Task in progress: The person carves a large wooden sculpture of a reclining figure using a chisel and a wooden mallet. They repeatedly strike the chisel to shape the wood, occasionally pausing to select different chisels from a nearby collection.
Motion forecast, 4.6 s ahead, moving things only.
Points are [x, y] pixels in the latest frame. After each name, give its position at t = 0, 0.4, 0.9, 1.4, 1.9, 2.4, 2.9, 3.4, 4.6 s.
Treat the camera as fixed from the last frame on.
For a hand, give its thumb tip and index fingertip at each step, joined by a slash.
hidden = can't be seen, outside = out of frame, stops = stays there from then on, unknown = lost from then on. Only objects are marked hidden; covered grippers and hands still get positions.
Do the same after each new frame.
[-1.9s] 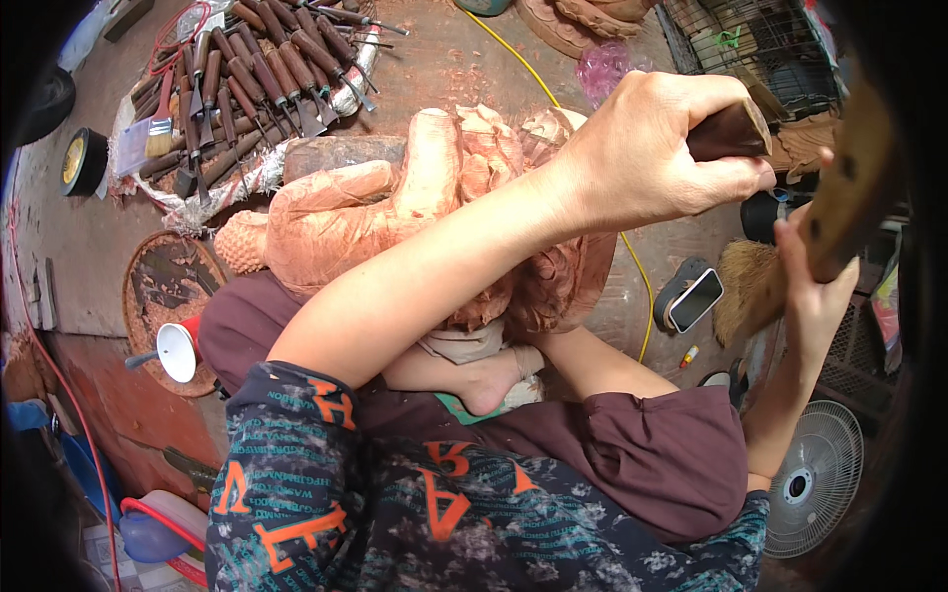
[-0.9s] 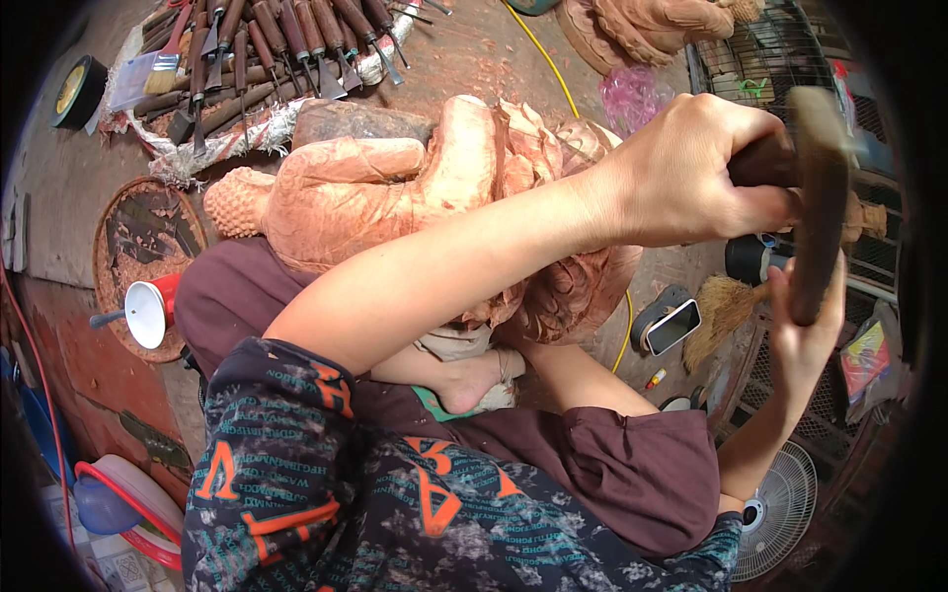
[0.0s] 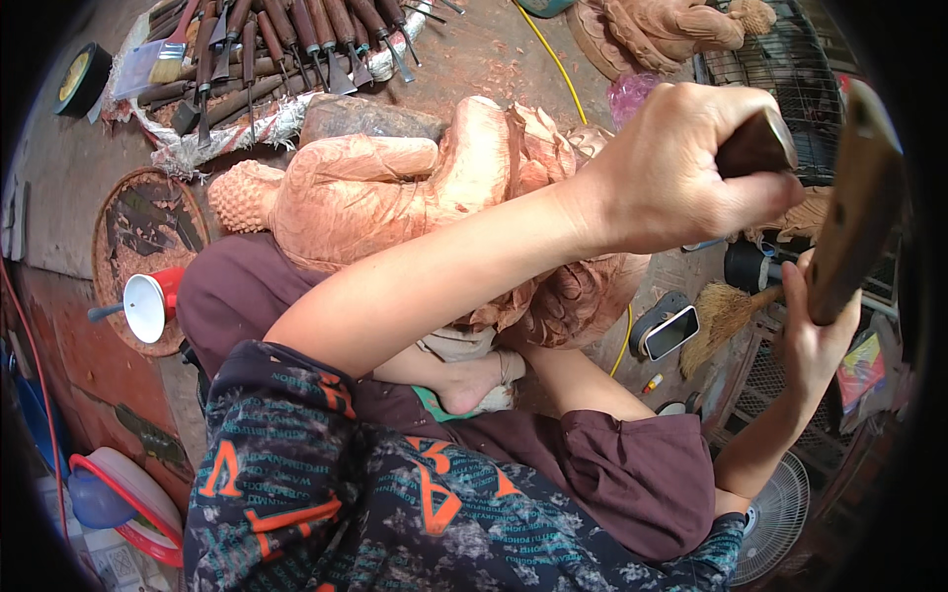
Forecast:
flat wooden mallet with holes: [852, 215] [808, 201] [791, 198] [856, 245] [848, 222] [810, 192] [830, 295] [789, 290] [757, 257]
chisel with worn dark wooden handle: [751, 148] [735, 142] [707, 140] [734, 124] [731, 133] [703, 129] [729, 189] [726, 206] [654, 209]
left hand: [781, 197]/[757, 178] [775, 194]/[750, 170] [753, 182]/[729, 166] [783, 169]/[751, 159] [764, 173]/[738, 168] [750, 167]/[723, 168] [765, 236]/[754, 234] [749, 238]/[736, 243] [686, 240]/[671, 236]
right hand: [794, 273]/[821, 226] [800, 268]/[835, 223] [801, 264]/[823, 218] [794, 264]/[823, 218] [793, 259]/[821, 215] [785, 257]/[802, 233] [767, 305]/[796, 271] [776, 333]/[825, 292] [757, 343]/[804, 302]

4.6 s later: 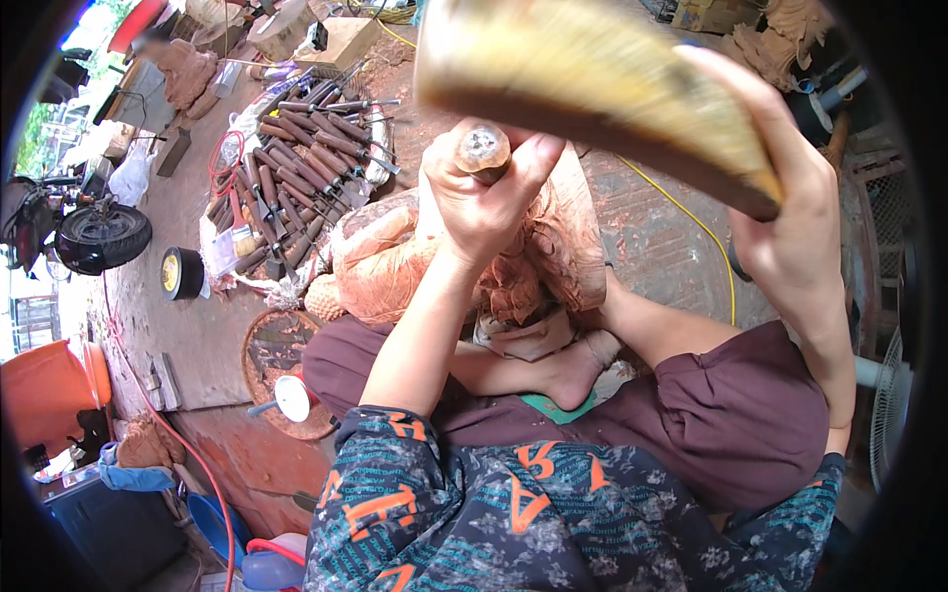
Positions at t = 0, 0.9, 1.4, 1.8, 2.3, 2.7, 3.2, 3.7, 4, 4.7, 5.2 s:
flat wooden mallet with holes: [607, 96] [754, 51] [644, 59] [731, 10] outside [594, 91] [739, 17] [739, 28] outside outside [577, 123]
chisel with worn dark wooden handle: [483, 155] [506, 107] [489, 108] [508, 113] [527, 112] [494, 135] [513, 78] [526, 54] [521, 51] [481, 102] [417, 129]
left hand: [536, 148]/[524, 157] [566, 78]/[556, 112] [555, 93]/[538, 119] [560, 104]/[544, 116] [564, 122]/[555, 108] [544, 115]/[525, 133] [568, 74]/[537, 113] [580, 54]/[554, 86] [568, 58]/[555, 66] [538, 94]/[516, 121] [482, 109]/[483, 135]
right hand: [723, 166]/[690, 76] [704, 112]/[708, 82] [698, 115]/[678, 49] [712, 100]/[685, 25] [720, 106]/[676, 22] [710, 112]/[656, 31] [685, 85]/outside [690, 74]/outside [711, 72]/outside [682, 77]/outside [628, 178]/[604, 104]

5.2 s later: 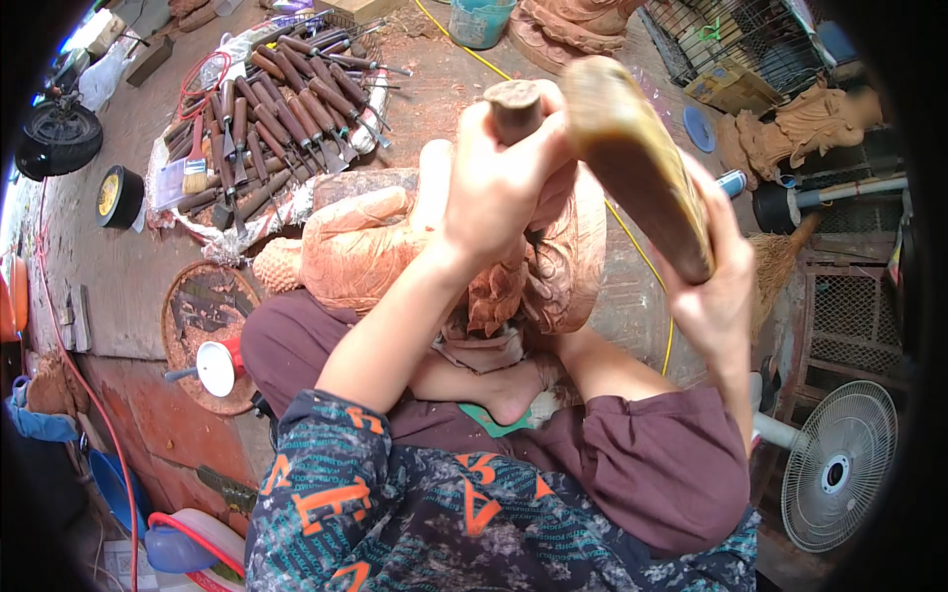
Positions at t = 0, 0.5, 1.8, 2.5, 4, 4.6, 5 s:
flat wooden mallet with holes: [640, 170] [734, 266] [702, 270] [711, 269] [696, 17] [712, 61] [792, 90]
chisel with worn dark wooden handle: [514, 115] [489, 92] [276, 131] hidden hidden hidden hidden
chisel with round brown wooden handle: hidden hidden hidden [372, 94] [549, 16] [549, 37] [533, 31]
left hand: [595, 129]/[580, 153] [588, 77]/[564, 111] [294, 129]/[283, 113] [380, 82]/[371, 82] [583, 10]/[584, 19] [588, 17]/[586, 29] [572, 30]/[565, 43]
right hand: [663, 235]/[675, 166] [661, 251]/[679, 219] [623, 267]/[638, 242] [620, 266]/[636, 239] [700, 67]/[689, 30] [737, 100]/[731, 51] [754, 119]/[751, 63]

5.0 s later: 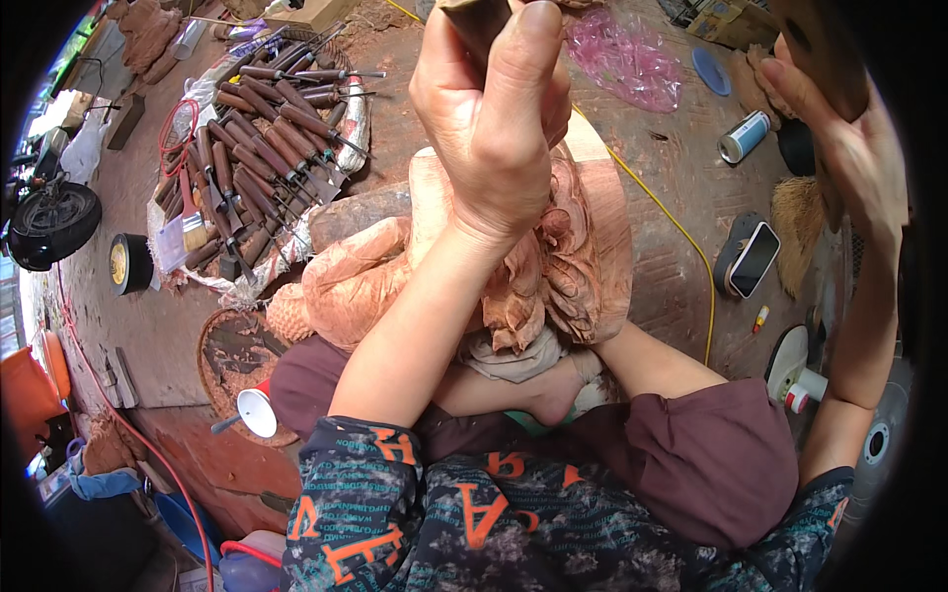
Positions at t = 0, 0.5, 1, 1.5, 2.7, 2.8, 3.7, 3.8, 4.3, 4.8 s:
flat wooden mallet with holes: [819, 41] [829, 83] [755, 55] [521, 77] [785, 30] [802, 36] hidden [746, 80] [768, 54] hidden
chisel with round brown wooden handle: [478, 21] [452, 84] [436, 138] hidden [593, 108] [632, 119] [620, 103] [609, 108] [581, 72] [543, 67]
left hand: [532, 7]/[529, 24] [489, 61]/[515, 89] [503, 95]/[506, 113] [489, 140]/[484, 130] [671, 112]/[649, 145] [697, 139]/[668, 162] [702, 132]/[659, 155] [696, 124]/[652, 149] [654, 93]/[612, 122] [613, 74]/[588, 114]
right hand: [781, 77]/[766, 7] [802, 118]/[799, 37] [782, 150]/[798, 48] [772, 141]/[720, 21] [760, 169]/[773, 106] [767, 176]/[780, 127] [838, 163]/[846, 88] [828, 155]/[833, 80] [823, 153]/[801, 57] [807, 140]/[782, 53]

